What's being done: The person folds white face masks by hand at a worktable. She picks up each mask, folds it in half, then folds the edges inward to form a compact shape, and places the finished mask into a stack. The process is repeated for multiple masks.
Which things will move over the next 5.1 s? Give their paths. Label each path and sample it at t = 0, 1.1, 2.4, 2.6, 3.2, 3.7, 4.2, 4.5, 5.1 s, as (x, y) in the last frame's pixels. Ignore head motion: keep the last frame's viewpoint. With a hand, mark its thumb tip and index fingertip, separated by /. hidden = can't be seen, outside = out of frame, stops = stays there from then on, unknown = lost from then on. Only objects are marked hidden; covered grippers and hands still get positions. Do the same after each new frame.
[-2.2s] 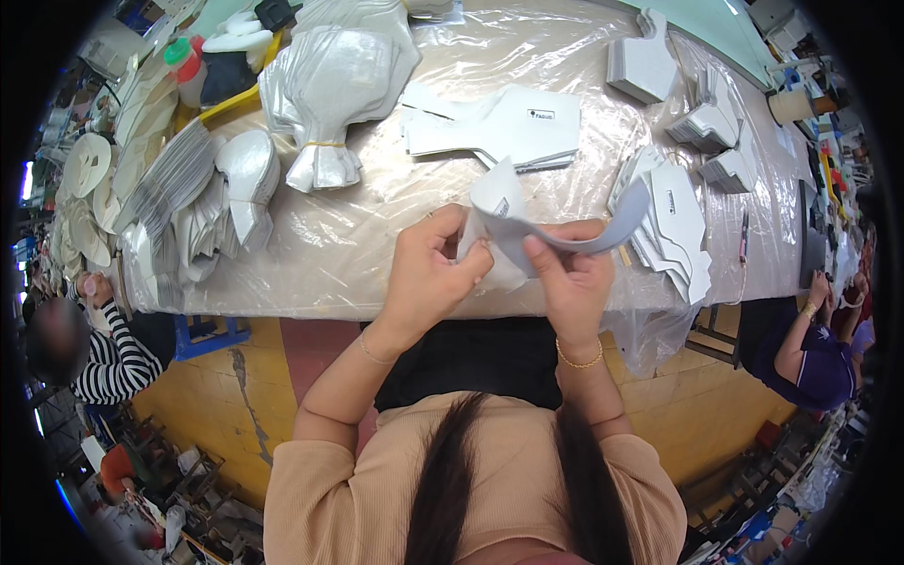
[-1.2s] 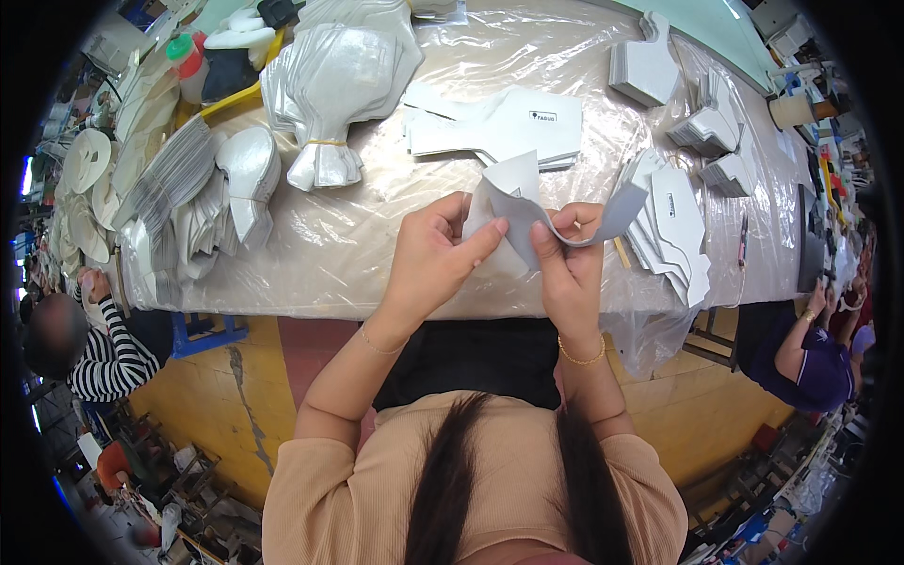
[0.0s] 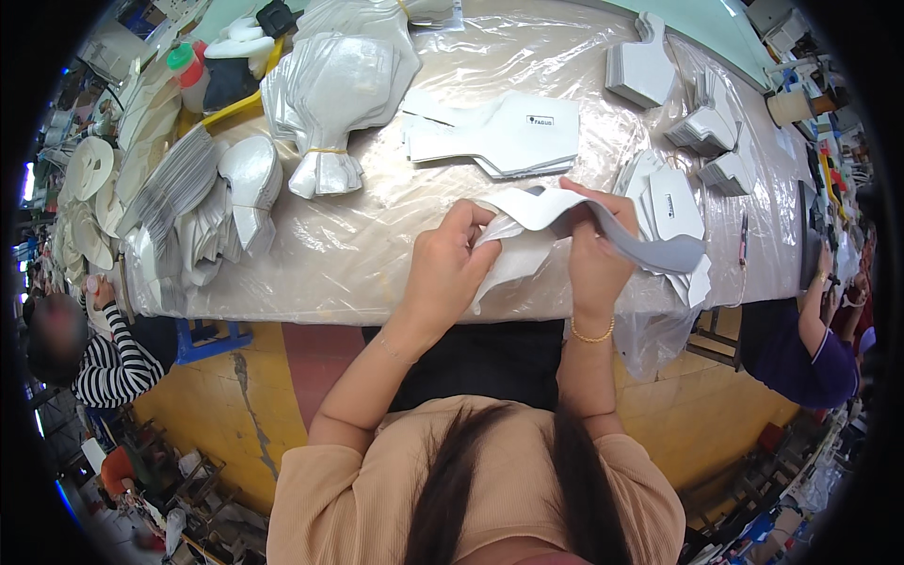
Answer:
white shoe panel with rectangular slot: (579, 208) (651, 198) (574, 149) stops
thin white backing piece with logo label: (511, 254) (543, 280) (495, 295) (481, 294) (488, 274) (505, 302) (523, 298) (526, 276) (540, 313)
left hand: (493, 241)/(486, 225) (501, 271)/(502, 260) (458, 310)/(482, 275) (462, 306)/(486, 277) (455, 289)/(455, 293) (399, 281)/(380, 257) (468, 280)/(470, 254) (466, 299)/(494, 277) (468, 330)/(510, 303)
right hand: (572, 198)/(571, 188) (678, 179)/(693, 188) (509, 277)/(516, 269) (502, 286)/(510, 276) (569, 215)/(567, 222) (729, 317)/(731, 320) (620, 336)/(629, 323) (658, 334)/(667, 328) (624, 296)/(601, 274)

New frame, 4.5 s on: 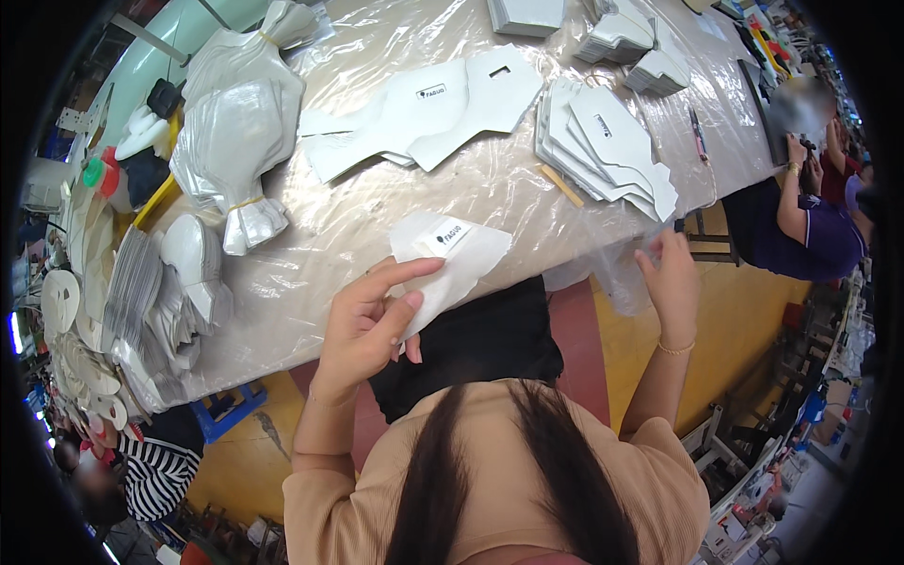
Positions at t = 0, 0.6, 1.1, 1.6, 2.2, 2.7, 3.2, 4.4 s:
white shoe panel with rectangular slot: (483, 105) (483, 105) (483, 105) (483, 105) (483, 105) (483, 105) (488, 106) (521, 249)
thin white backing piece with logo label: (445, 261) (471, 294) (451, 263) (435, 248) (437, 249) (444, 235) stops
left hand: (413, 298)/(434, 266) (425, 328)/(458, 287) (395, 297)/(388, 249) (362, 293)/(355, 264) (431, 281)/(421, 236) (492, 289)/(472, 229) (489, 261)/(472, 209) (427, 296)/(386, 243)
right hand: (640, 259)/(648, 249) (578, 238)/(549, 221) (482, 215)/(490, 216) (471, 210)/(495, 200) (471, 219)/(475, 183) (512, 175)/(516, 146) (521, 86)/(534, 58) (541, 244)/(521, 225)

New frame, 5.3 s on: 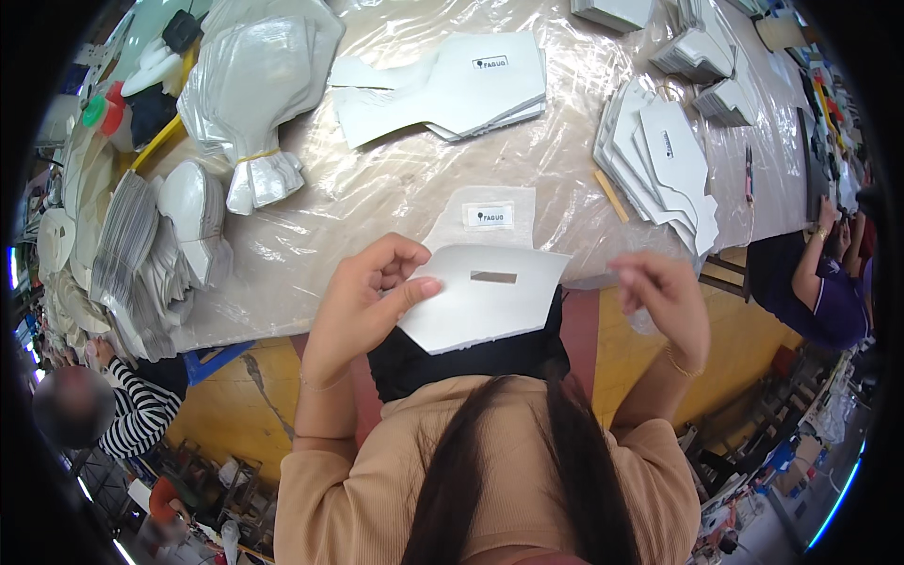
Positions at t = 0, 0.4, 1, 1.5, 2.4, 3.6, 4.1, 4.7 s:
white shoe panel with rectangular slot: (483, 297) (497, 298) (502, 308) (492, 422) (503, 336) (485, 251) (483, 237) (482, 237)
thin white backing piece with logo label: (483, 222) (483, 222) (483, 222) (483, 222) (467, 228) (493, 194) hidden hidden
left hand: (438, 284)/(428, 264) (457, 295)/(446, 270) (428, 308)/(432, 281) (429, 398)/(431, 397) (478, 345)/(480, 333) (458, 248)/(431, 239) (456, 232)/(426, 236) (456, 233)/(424, 242)
right hand: (618, 290)/(612, 253) (539, 298)/(533, 269) (547, 312)/(543, 295) (522, 278)/(517, 255) (446, 265)/(451, 249) (535, 232)/(533, 225) (525, 222)/(534, 211) (524, 221)/(532, 209)

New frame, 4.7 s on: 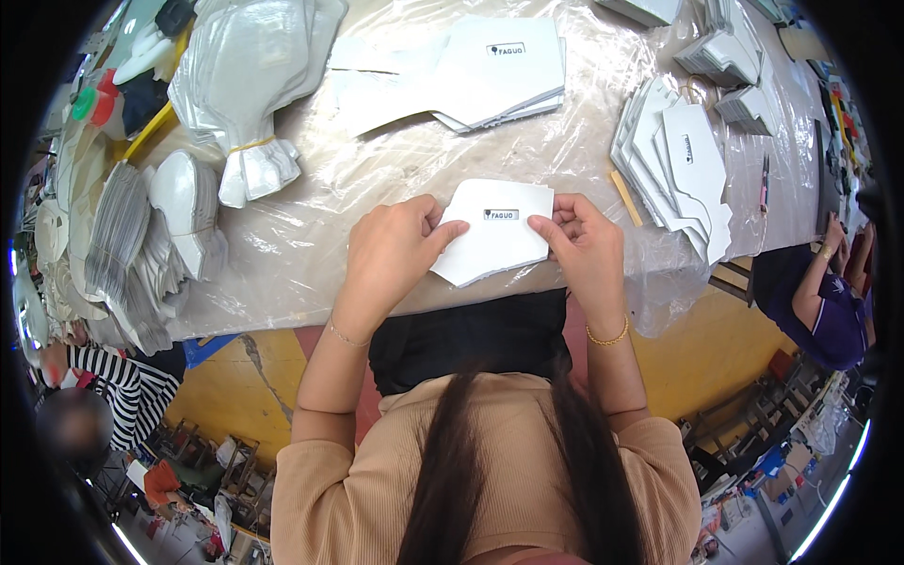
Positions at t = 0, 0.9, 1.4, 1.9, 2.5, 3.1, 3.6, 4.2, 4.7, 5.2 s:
right hand: (533, 218)/(542, 205) (532, 217)/(544, 208) (533, 217)/(545, 205) (532, 218)/(545, 208) (532, 218)/(544, 207) (531, 220)/(544, 208) (531, 219)/(544, 202) (541, 220)/(563, 190) (472, 270)/(483, 190) (443, 267)/(447, 194)

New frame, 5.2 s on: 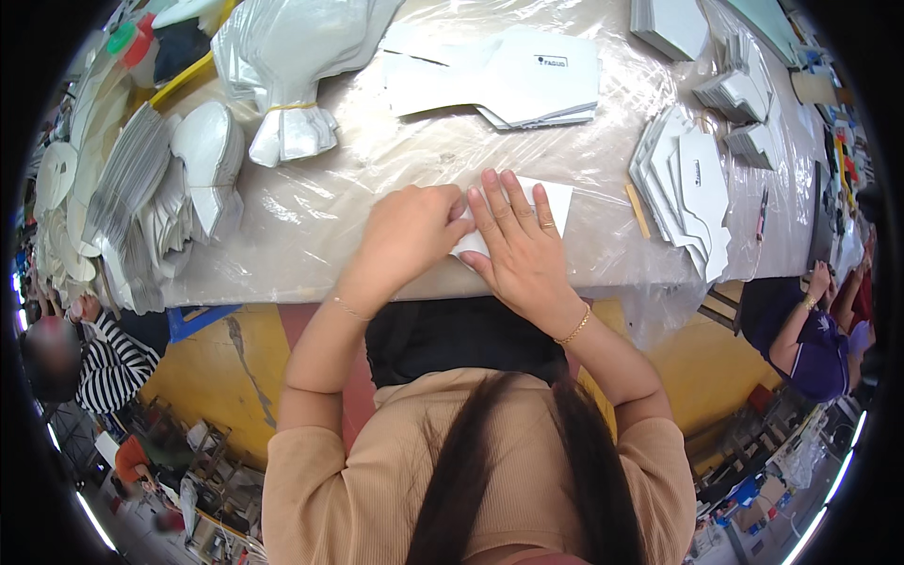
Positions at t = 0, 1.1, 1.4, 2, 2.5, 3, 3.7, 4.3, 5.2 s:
white shoe panel with rectangular slot: (508, 215) (500, 219) (510, 219) (517, 223) (510, 215) (511, 216) (518, 212) (489, 223) (502, 216)
left hand: (469, 220)/(444, 221) (400, 235)/(391, 217) (416, 248)/(393, 224) (401, 237)/(389, 228) (392, 227)/(372, 213) (396, 229)/(392, 247) (417, 264)/(414, 244) (430, 235)/(425, 236) (387, 238)/(376, 244)
right hand: (460, 258)/(474, 187) (456, 238)/(446, 210) (446, 255)/(430, 222) (514, 227)/(510, 223) (450, 238)/(427, 231) (445, 239)/(425, 217) (470, 223)/(462, 233) (487, 226)/(470, 194) (454, 304)/(442, 225)

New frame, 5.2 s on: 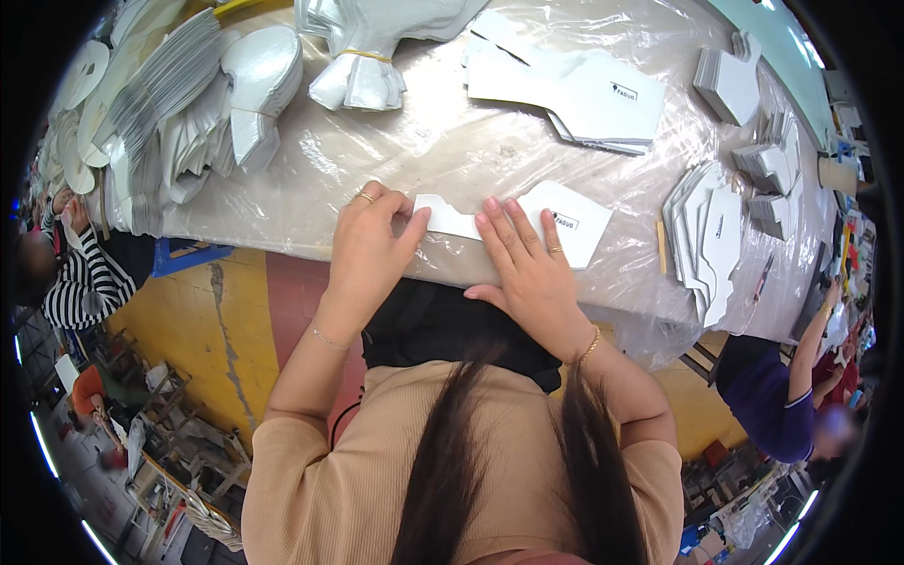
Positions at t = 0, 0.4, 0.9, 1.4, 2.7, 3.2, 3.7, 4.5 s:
white shoe panel with rectangular slot: (548, 220) (544, 223) (550, 227) (550, 227) (550, 227) (550, 227) (550, 227) (558, 301)
left hand: (422, 214)/(408, 218) (418, 211)/(403, 214) (428, 209)/(392, 188) (498, 255)/(499, 199) (503, 276)/(496, 203) (506, 296)/(518, 228) (455, 259)/(450, 203) (508, 274)/(527, 253)
right hand: (470, 296)/(480, 215) (447, 292)/(465, 210) (444, 284)/(460, 206) (494, 275)/(519, 207) (544, 241)/(570, 192) (550, 238)/(587, 191) (550, 227)/(601, 194) (601, 334)/(622, 332)

